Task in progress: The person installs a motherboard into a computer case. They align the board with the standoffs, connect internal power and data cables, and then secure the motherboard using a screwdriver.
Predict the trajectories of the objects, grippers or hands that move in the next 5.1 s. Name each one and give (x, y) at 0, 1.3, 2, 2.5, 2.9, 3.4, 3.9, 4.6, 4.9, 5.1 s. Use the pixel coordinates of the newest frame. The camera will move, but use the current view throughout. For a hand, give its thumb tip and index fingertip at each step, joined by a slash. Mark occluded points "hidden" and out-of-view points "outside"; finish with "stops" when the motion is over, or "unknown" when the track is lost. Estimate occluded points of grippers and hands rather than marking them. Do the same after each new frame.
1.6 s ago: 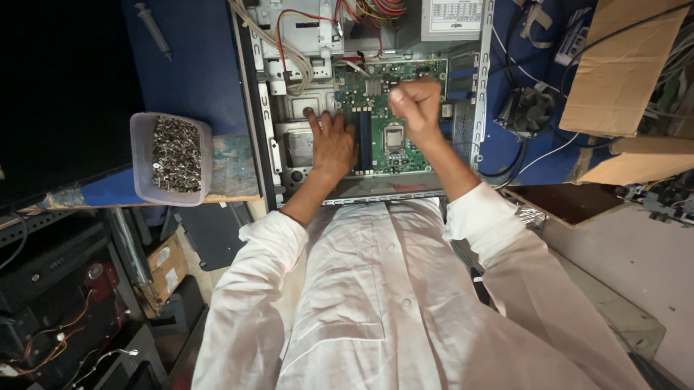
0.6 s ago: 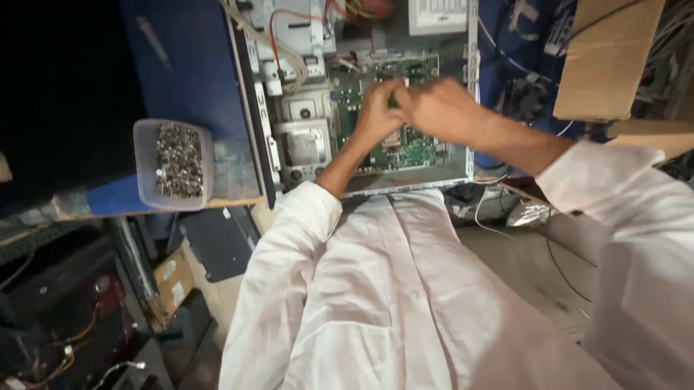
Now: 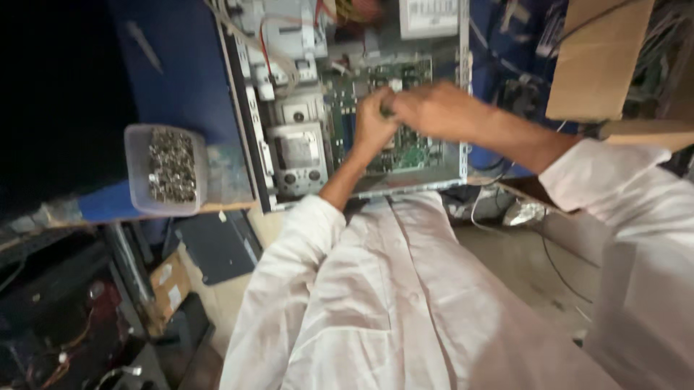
green-handled screwdriver: (387, 108) (418, 112) (416, 112) (417, 111) (408, 96) (406, 105) (394, 103) (380, 108) (370, 95) (369, 113)
left hand: (407, 111)/(397, 89) (433, 101)/(422, 100) (434, 106)/(422, 101) (435, 104)/(422, 99) (428, 102)/(418, 79) (427, 108)/(425, 89) (412, 103)/(409, 95) (406, 113)/(398, 104) (398, 99)/(395, 92) (393, 105)/(378, 107)
right hand: (398, 123)/(402, 104) (438, 123)/(417, 108) (435, 122)/(415, 108) (435, 121)/(414, 105) (420, 114)/(420, 103) (419, 119)/(404, 102) (412, 107)/(401, 98) (391, 122)/(391, 107) (378, 112)/(381, 87) (466, 62)/(479, 42)

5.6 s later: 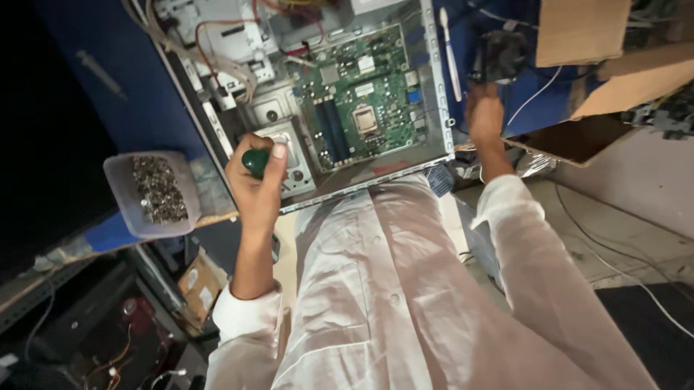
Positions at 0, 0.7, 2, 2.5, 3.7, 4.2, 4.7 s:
green-handled screwdriver: (256, 161) (209, 219) (283, 122) (301, 110) (314, 107) (316, 110) (321, 116)
small dark-handled screwdriver: hidden (418, 124) (451, 42) (426, 60) (429, 60) hidden hidden
left hand: (281, 149)/(274, 162) (235, 191)/(223, 209) (320, 99)/(311, 90) (316, 94)/(305, 80) (321, 100)/(315, 93) unknown
right hand: (474, 88)/(469, 83) (406, 133)/(400, 123) (445, 45)/(439, 31) (420, 65)/(415, 59) (417, 62)/(417, 53) unknown

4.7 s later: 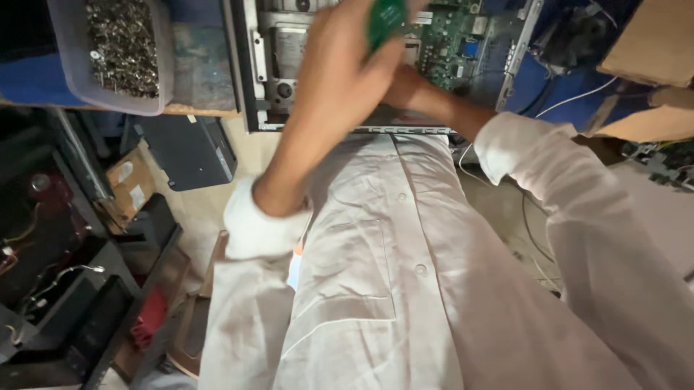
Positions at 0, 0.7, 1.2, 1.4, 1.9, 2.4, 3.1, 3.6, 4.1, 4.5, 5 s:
green-handled screwdriver: (384, 24) (238, 135) (242, 133) (242, 135) (238, 134) (237, 132) (237, 132) stops
left hand: (389, 43)/(384, 13) (256, 117)/(247, 104) (264, 116)/(251, 98) (264, 118)/(253, 101) (258, 115)/(248, 98) (255, 112)/(247, 98) (254, 111)/(245, 99) (255, 112)/(246, 97) (254, 106)/(245, 92) stops
right hand: (357, 86)/(353, 76) (368, 97)/(362, 88) (374, 109)/(373, 104) (373, 107)/(371, 103) (365, 113)/(377, 107) (363, 112)/(373, 106) (359, 107)/(367, 105) (368, 103)/(363, 96) (363, 98)/(355, 92) (363, 108)/(357, 103) (356, 106)/(360, 103)

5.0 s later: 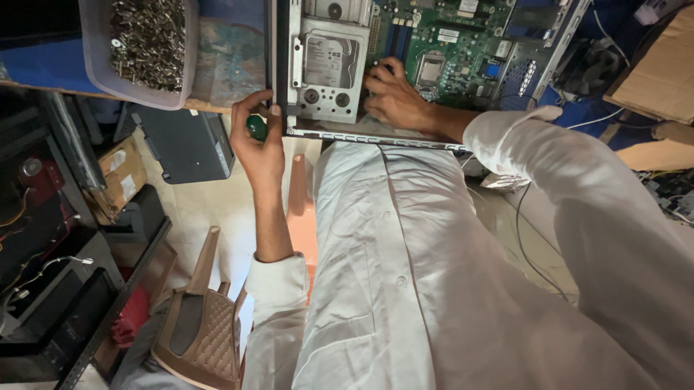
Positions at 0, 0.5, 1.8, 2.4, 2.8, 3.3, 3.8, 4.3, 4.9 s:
right hand: (369, 113)/(373, 111) (371, 111)/(374, 112) (369, 112)/(364, 107) (377, 114)/(366, 110) (377, 113)/(361, 109) stops

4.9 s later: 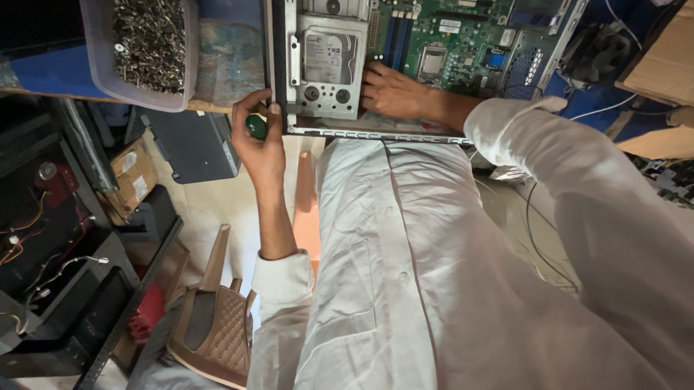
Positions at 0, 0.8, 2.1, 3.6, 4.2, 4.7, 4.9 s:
green-handled screwdriver: (257, 126) (251, 130) (438, 147) (394, 149) stops
left hand: (276, 108)/(268, 94) (272, 113)/(248, 91) (440, 172)/(455, 129) (409, 169)/(396, 148) (386, 164)/(386, 134) (390, 158)/(383, 137) (393, 165)/(387, 137)
right hand: (376, 104)/(362, 100) (381, 98)/(379, 84) (417, 159)/(410, 136) (398, 158)/(388, 128) (403, 173)/(397, 158) (393, 175)/(398, 149) (396, 180)/(388, 158)

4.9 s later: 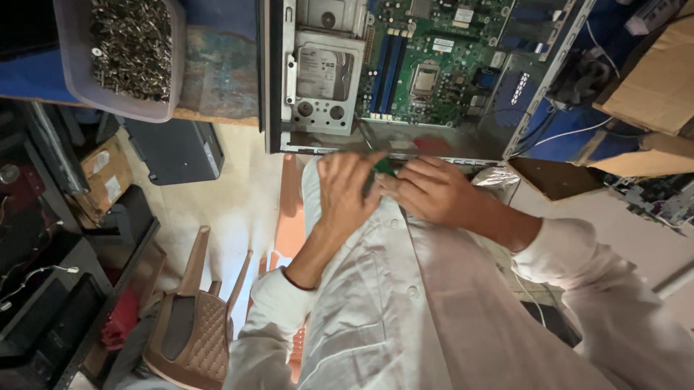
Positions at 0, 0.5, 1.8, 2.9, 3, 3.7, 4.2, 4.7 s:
green-handled screwdriver: (382, 166) (364, 173) (371, 140) (386, 90) (385, 97) (369, 94) (358, 98) (342, 95)
left hand: (382, 180)/(378, 152) (364, 183)/(367, 154) (372, 146)/(378, 118) (392, 98)/(406, 85) (387, 96)/(405, 84) (361, 100)/(355, 86) (348, 99)/(346, 84) (338, 93)/(338, 78)
right hand: (386, 195)/(379, 174) (362, 197)/(370, 174) (377, 161)/(378, 136) (371, 101)/(388, 80) (374, 109)/(382, 89) (375, 118)/(366, 93) (362, 122)/(353, 96) (338, 118)/(345, 97)

